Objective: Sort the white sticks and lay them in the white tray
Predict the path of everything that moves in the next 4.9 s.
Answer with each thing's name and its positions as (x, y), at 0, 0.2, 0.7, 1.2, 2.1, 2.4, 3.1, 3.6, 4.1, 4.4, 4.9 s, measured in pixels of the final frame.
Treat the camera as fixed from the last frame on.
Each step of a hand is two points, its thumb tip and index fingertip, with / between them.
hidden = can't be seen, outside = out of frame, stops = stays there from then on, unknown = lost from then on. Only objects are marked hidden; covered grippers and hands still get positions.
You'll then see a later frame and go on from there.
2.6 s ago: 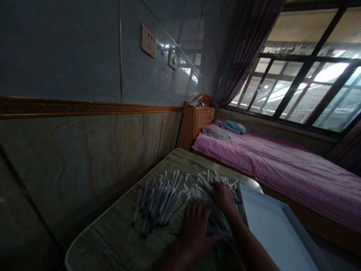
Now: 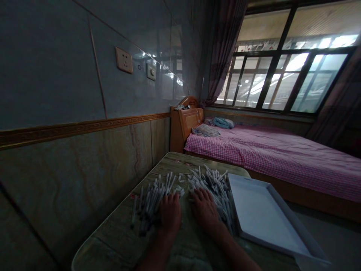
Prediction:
white stick: hidden hidden (180, 190) (184, 203) (195, 212) (189, 214) (198, 208) (200, 207) stops
left hand: (176, 202)/(180, 197) (177, 202)/(181, 197) (179, 197)/(178, 191) (184, 197)/(182, 192) (187, 194)/(189, 195) (180, 191)/(182, 194) (194, 198)/(197, 199) (193, 195)/(193, 198) (198, 198)/(197, 202) stops
right hand: (194, 203)/(189, 196) (200, 219)/(192, 210) (204, 230)/(196, 223) (201, 227)/(194, 219) (202, 220)/(196, 221) (197, 225)/(194, 229) (204, 220)/(200, 214) (210, 215)/(205, 218) (207, 215)/(205, 222) (208, 215)/(205, 223) (209, 213)/(206, 216)

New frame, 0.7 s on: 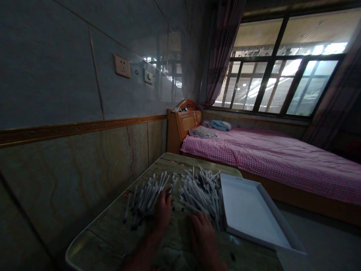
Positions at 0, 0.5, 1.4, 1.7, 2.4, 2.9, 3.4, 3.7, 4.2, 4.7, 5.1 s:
white stick: (172, 188) (175, 201) (185, 209) (180, 211) (188, 205) (189, 205) stops
left hand: (170, 195)/(171, 189) (176, 195)/(174, 191) (179, 192)/(181, 193) (172, 189)/(174, 192) (184, 195)/(187, 197) (183, 192)/(184, 196) (187, 195)/(188, 199) stops
right hand: (193, 226)/(185, 219) (190, 223)/(184, 215) (191, 216)/(187, 218) (186, 221)/(185, 226) (193, 216)/(191, 211) (199, 212)/(195, 215) (196, 212)/(195, 218) (196, 212)/(195, 219) (198, 210)/(196, 213) (200, 208)/(196, 218) (199, 209)/(196, 220)

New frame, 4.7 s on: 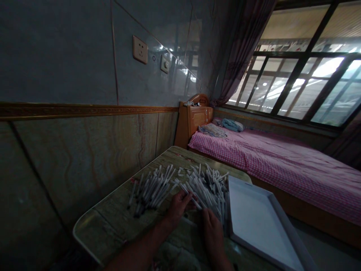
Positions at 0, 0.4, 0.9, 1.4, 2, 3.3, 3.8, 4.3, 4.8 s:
white stick: (195, 202) (195, 202) (191, 197) (186, 194) hidden hidden hidden hidden hidden
left hand: (193, 194)/(193, 196) (193, 194)/(192, 195) (185, 187)/(185, 190) (183, 185)/(184, 190) unknown
right hand: (204, 208)/(199, 217) (203, 209)/(198, 219) (201, 213)/(199, 211) (201, 213)/(199, 220) (207, 212)/(205, 217) (191, 221)/(184, 212) (198, 215)/(191, 221) (201, 212)/(197, 217) (202, 211)/(199, 215)

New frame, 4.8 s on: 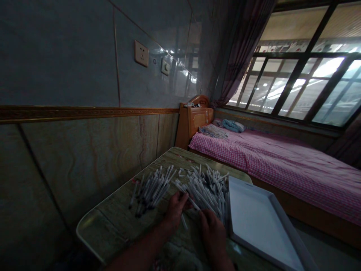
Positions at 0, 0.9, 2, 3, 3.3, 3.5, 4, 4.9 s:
white stick: (194, 205) (194, 202) (193, 201) (182, 193) (182, 192) hidden hidden hidden
left hand: (189, 193)/(187, 195) (189, 192)/(188, 194) (186, 191)/(185, 193) (177, 183)/(176, 187) (176, 183)/(175, 188) (192, 194)/(190, 198) (183, 188)/(186, 195) (183, 190)/(186, 186)
right hand: (202, 211)/(199, 215) (205, 210)/(200, 213) (204, 211)/(201, 212) (203, 215)/(199, 208) (204, 213)/(200, 209) (205, 213)/(201, 206) (196, 216)/(192, 223) (183, 232)/(177, 220)

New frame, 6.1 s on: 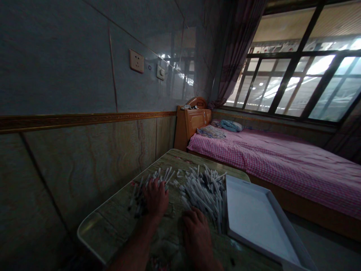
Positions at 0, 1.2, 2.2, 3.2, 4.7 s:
left hand: (164, 189)/(164, 184) (177, 187)/(175, 187) (179, 187)/(181, 192) (161, 179)/(167, 181) (193, 213)/(193, 193)
right hand: (186, 225)/(179, 220) (190, 222)/(183, 215) (190, 216)/(188, 223) (193, 217)/(189, 216) (204, 211)/(202, 207)

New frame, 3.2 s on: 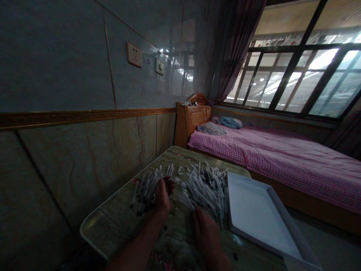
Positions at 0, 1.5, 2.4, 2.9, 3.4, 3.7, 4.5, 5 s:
white stick: hidden hidden (171, 220) (197, 202) stops
left hand: (163, 176)/(169, 178) (195, 210)/(195, 189) unknown
right hand: (195, 214)/(191, 212) (207, 208)/(204, 203) (190, 236)/(186, 222) (205, 216)/(199, 208) (207, 208)/(202, 211) (208, 207)/(206, 218) (208, 207)/(205, 210) (209, 206)/(204, 213)

